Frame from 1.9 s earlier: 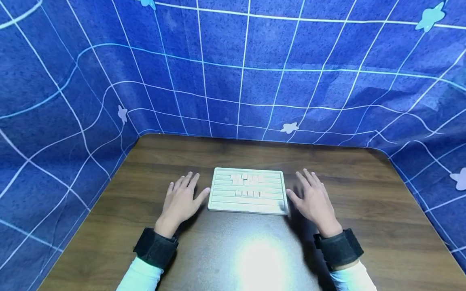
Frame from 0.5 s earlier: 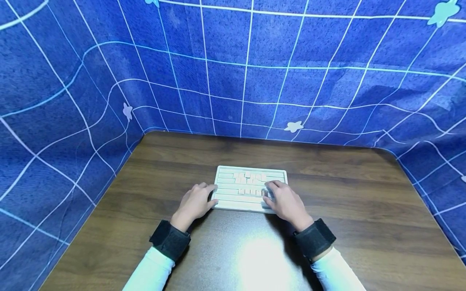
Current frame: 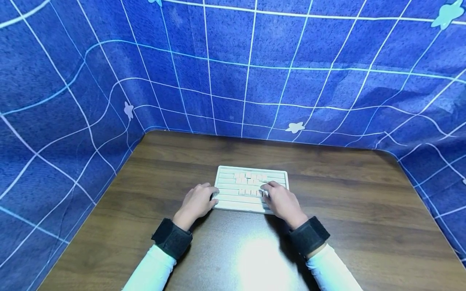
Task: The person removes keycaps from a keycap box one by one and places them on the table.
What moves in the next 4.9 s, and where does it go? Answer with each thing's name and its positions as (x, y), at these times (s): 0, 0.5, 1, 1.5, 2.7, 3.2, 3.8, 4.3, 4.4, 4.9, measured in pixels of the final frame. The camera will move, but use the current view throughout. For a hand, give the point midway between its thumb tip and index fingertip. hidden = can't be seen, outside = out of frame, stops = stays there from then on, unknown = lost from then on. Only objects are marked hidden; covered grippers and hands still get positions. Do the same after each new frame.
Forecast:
pale pink keycap: (264, 193) (264, 193) (265, 193) (268, 191) (302, 191) (304, 193) (303, 195) (303, 194) (303, 194) hidden
right hand: (258, 194) (258, 195) (259, 195) (261, 191) (294, 191) (296, 194) (296, 195) (296, 194) (297, 193) (287, 189)

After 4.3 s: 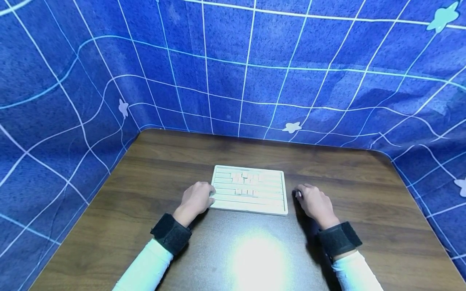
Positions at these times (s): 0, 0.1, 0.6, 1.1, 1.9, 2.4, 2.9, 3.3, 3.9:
right hand: (293, 194) (294, 193) (284, 189) (262, 189) (249, 193) (250, 195) (251, 196) (250, 196) (254, 194)

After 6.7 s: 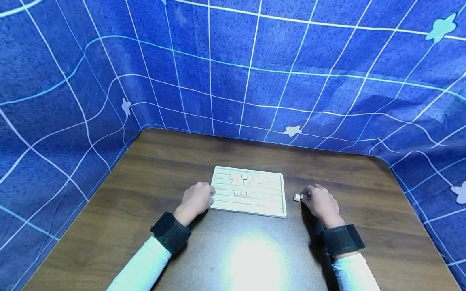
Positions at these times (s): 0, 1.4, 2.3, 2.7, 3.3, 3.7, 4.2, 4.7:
pale pink keycap: (249, 194) (250, 195) (250, 196) (250, 195) (254, 193) (264, 192) (281, 191) (292, 194)
right hand: (299, 198) (243, 195) (243, 197) (244, 197) (248, 195) (258, 195) (275, 193) (286, 195)

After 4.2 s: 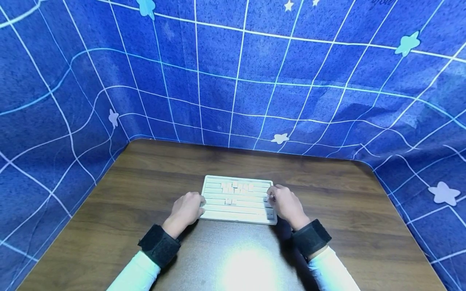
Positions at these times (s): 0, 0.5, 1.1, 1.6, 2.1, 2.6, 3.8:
pale pink keycap: (271, 197) (282, 200) (282, 202) (282, 202) hidden hidden (282, 202)
right hand: (265, 199) (276, 201) (275, 202) (275, 201) (272, 201) (255, 199) (229, 201)

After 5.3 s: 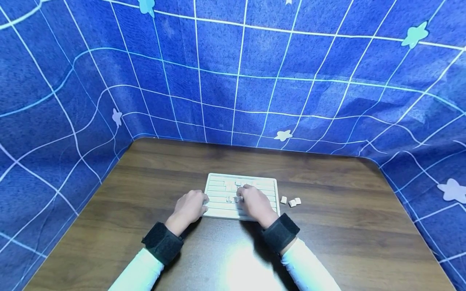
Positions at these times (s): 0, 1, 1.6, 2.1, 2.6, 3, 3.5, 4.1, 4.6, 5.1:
pale pink keycap: (240, 198) (278, 200) (284, 206) stops
right hand: (236, 200) (271, 203) (280, 206) (280, 208) (279, 207) (274, 204) (249, 204) (229, 203) (223, 199) (225, 201)

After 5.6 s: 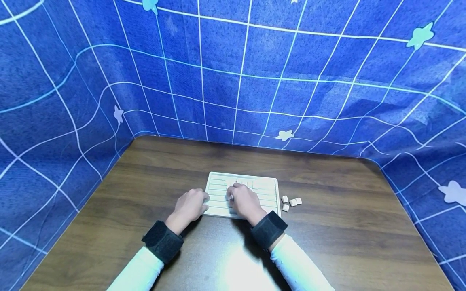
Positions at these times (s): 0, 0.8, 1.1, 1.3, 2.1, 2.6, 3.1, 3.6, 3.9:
pale pink keycap: (232, 197) (239, 196) (248, 197) (256, 197) (287, 199) (295, 205) stops
right hand: (225, 200) (231, 197) (240, 198) (248, 199) (279, 199) (290, 206) stops

